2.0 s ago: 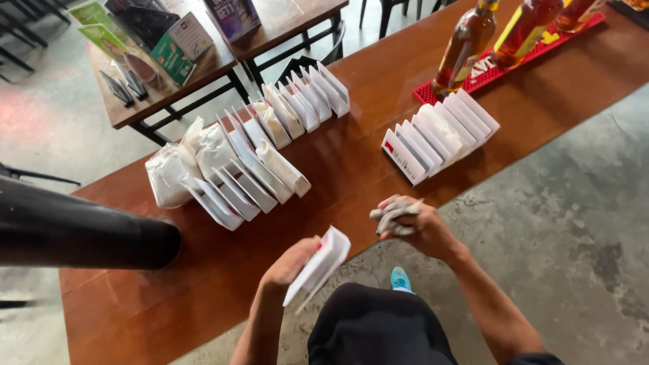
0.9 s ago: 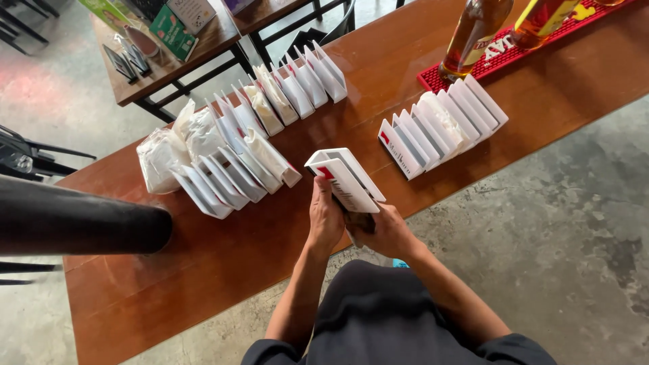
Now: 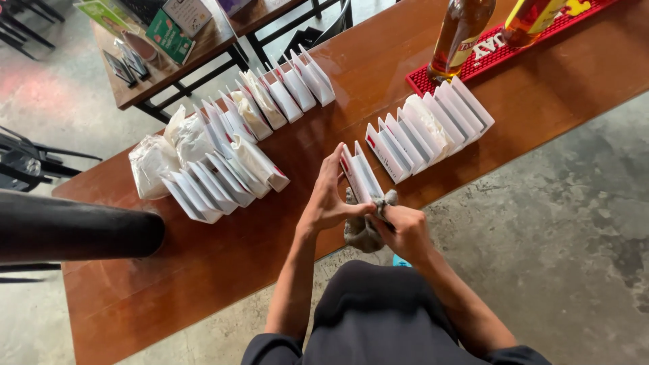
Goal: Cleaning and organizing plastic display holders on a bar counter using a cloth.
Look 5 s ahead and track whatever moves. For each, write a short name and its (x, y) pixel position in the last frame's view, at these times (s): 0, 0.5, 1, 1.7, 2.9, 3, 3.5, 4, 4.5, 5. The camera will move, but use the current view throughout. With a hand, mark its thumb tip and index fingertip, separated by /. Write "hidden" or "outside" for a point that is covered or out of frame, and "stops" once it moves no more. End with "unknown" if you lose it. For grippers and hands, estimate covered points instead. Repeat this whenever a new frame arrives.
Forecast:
grey cleaning cloth: (365, 228) (408, 246) (442, 209) (442, 176) (539, 84) (517, 87) (517, 99) (401, 194) (320, 148) (317, 185)
white Marlboro plastic holder: (362, 177) (362, 158) (367, 152) (362, 153) (366, 155) (366, 155) (361, 153) stops
left hand: (373, 210)/(338, 141) (377, 185)/(335, 130) (379, 182)/(342, 127) (382, 184)/(346, 150) (392, 180)/(347, 150) (393, 179)/(349, 149) (395, 194)/(339, 160) (352, 238)/(325, 212) (263, 295)/(251, 274) (251, 307)/(251, 295)
right hand: (372, 216)/(385, 219) (412, 244)/(413, 235) (458, 219)/(455, 204) (425, 205)/(427, 192) (508, 93)/(504, 86) (488, 101)/(481, 98) (484, 115)/(493, 107) (379, 232)/(392, 201) (303, 156)/(299, 139) (302, 197)/(306, 182)

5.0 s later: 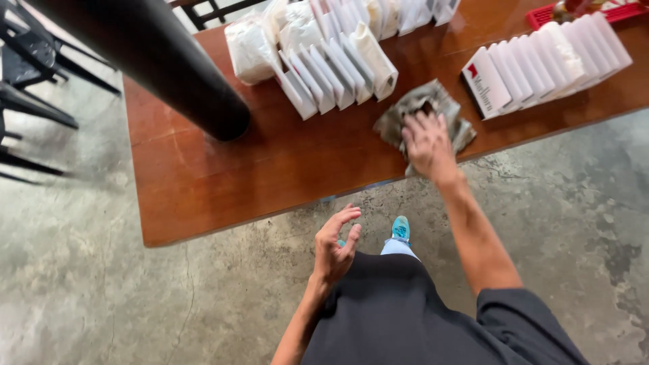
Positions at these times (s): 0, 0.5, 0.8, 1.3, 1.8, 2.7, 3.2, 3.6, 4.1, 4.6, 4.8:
grey cleaning cloth: (424, 120) (361, 224) (348, 255) (343, 256) (362, 246) (354, 232) (357, 190) (386, 143) (379, 156) (400, 162) (386, 162)
white Marlboro holder with napkins: (374, 61) (374, 61) (374, 61) (381, 69) (380, 69) (386, 71) (409, 100) (419, 146) (414, 139) (425, 126) (419, 139)
left hand: (356, 225)/(357, 213) (367, 221)/(371, 213) (385, 251)/(385, 250) (383, 243)/(379, 234) (400, 240)/(402, 230) (396, 223)/(396, 211) (355, 184)/(367, 169) (392, 109)/(396, 133) (405, 151)/(405, 140) (429, 169)/(422, 152) (421, 167)/(410, 147)
right hand: (406, 130)/(408, 116) (368, 205)/(366, 179) (382, 93)/(388, 65) (379, 107)/(391, 87) (376, 54)/(375, 71) (388, 65)/(390, 50) (418, 101)/(422, 93) (418, 163)/(431, 141) (412, 165)/(431, 134) (431, 148)/(446, 122) (421, 164)/(437, 133)

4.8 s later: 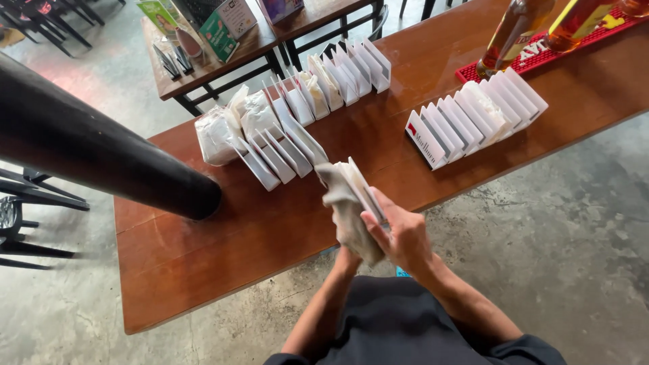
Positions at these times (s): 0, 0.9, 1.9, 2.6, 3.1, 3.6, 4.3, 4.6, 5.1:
grey cleaning cloth: (348, 211) (324, 204) (302, 238) (346, 260) (350, 226) (404, 189) (421, 188) (412, 185) (410, 212)
white Marlboro holder with napkins: (362, 192) (351, 210) (308, 241) (350, 224) (366, 228) (414, 184) (443, 169) (443, 185) (419, 166)
left hand: (380, 213)/(369, 195) (345, 218)/(342, 191) (320, 246)/(313, 226) (350, 270)/(335, 236) (365, 240)/(343, 184) (396, 194)/(396, 158) (420, 188)/(414, 163) (412, 166)/(412, 142) (397, 193)/(401, 177)
right hand: (364, 215)/(376, 185) (353, 236)/(365, 204) (327, 262)/(318, 232) (353, 228)/(358, 183) (361, 238)/(366, 186) (421, 192)/(417, 149) (451, 173)/(445, 128) (451, 187)/(451, 142) (434, 151)/(425, 134)

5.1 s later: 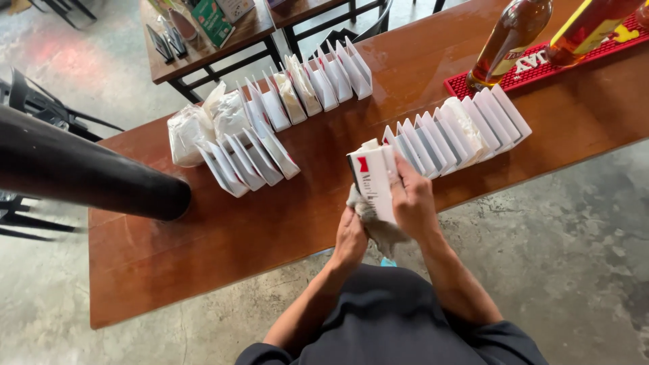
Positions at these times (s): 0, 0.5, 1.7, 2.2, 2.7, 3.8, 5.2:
grey cleaning cloth: (375, 223) (310, 214) (330, 222) (335, 220) (341, 207) (326, 181) (327, 220)
white Marlboro holder with napkins: (376, 182) (327, 219) (328, 209) (350, 188) (354, 169) (360, 186) (333, 196)
left hand: (363, 203)/(370, 185) (308, 175)/(329, 168) (328, 198)/(347, 178) (326, 190)/(340, 192) (348, 221)/(346, 181) (340, 189)/(332, 153) (321, 158)/(332, 142)
right hand: (392, 169)/(386, 149) (338, 209)/(332, 184) (329, 232)/(360, 165) (348, 176)/(364, 144) (363, 171)/(362, 151) (360, 170)/(356, 150) (336, 178)/(338, 157)

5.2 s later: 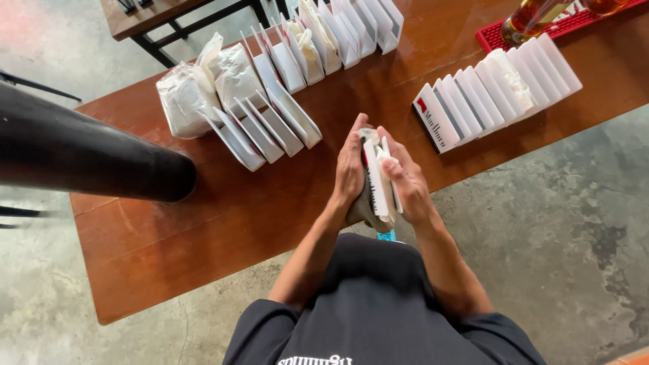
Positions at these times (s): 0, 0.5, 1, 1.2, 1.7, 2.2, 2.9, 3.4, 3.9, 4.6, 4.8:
grey cleaning cloth: (362, 203) (373, 211) (377, 201) (368, 200) (360, 189) (373, 195) (420, 195) (421, 187) (565, 119) (464, 170) (369, 205)
white Marlboro holder with napkins: (379, 178) (365, 163) (386, 141) (414, 123) (408, 125) stops
left hand: (355, 135)/(362, 116) (346, 153)/(368, 147) (355, 163)/(373, 156) (356, 177)/(371, 165) (349, 181)/(365, 179) (365, 185)/(381, 180) (399, 156)/(414, 143) (401, 142)/(399, 126) (384, 159)/(378, 141) (340, 217)/(344, 199) (312, 234)/(317, 215)
right hand: (386, 160)/(379, 133) (368, 150)/(374, 115) (383, 166)/(408, 129) (413, 139)/(442, 110) (405, 143)/(423, 118) (411, 144)/(420, 126) (418, 188)/(423, 182) (416, 211)/(415, 199) (566, 121)/(574, 113) (457, 183)/(471, 161) (362, 221)/(366, 198)

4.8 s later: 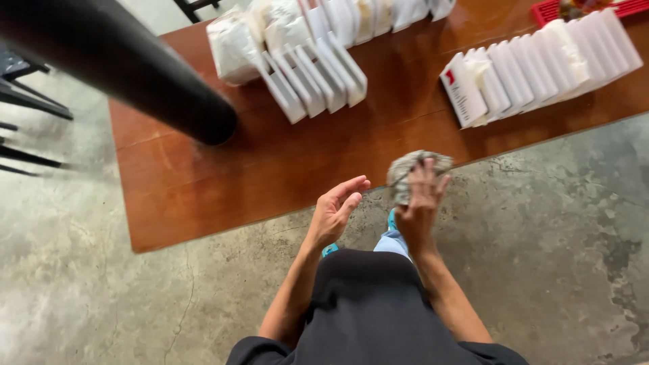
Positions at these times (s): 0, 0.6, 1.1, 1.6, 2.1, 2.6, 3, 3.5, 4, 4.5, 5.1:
grey cleaning cloth: (416, 174) (314, 196) (316, 183) (336, 152) (353, 123) (347, 118) (380, 171) (354, 124) (349, 140) (344, 145) (343, 180)
white Marlboro plastic holder: (347, 72) (347, 72) (350, 70) (357, 108) (379, 123) (373, 136) (390, 133) (383, 148) (371, 142) (362, 154) (382, 182)
left hand: (357, 195)/(362, 178) (310, 205)/(317, 184) (333, 195)/(335, 207) (352, 163)/(355, 147) (378, 149)/(384, 143) (369, 140)/(374, 123) (410, 190)/(415, 174) (368, 152)/(374, 134) (370, 156)/(377, 150) (333, 137)/(353, 133) (329, 173)/(353, 167)
right hand: (406, 189)/(413, 167) (309, 235)/(272, 202) (355, 73)/(358, 61) (376, 116)/(372, 116) (387, 143)/(389, 132) (376, 162)/(379, 146) (404, 143)/(401, 137) (390, 164)/(390, 151) (380, 168)/(380, 151) (383, 168)/(383, 154) (415, 173)/(409, 167)

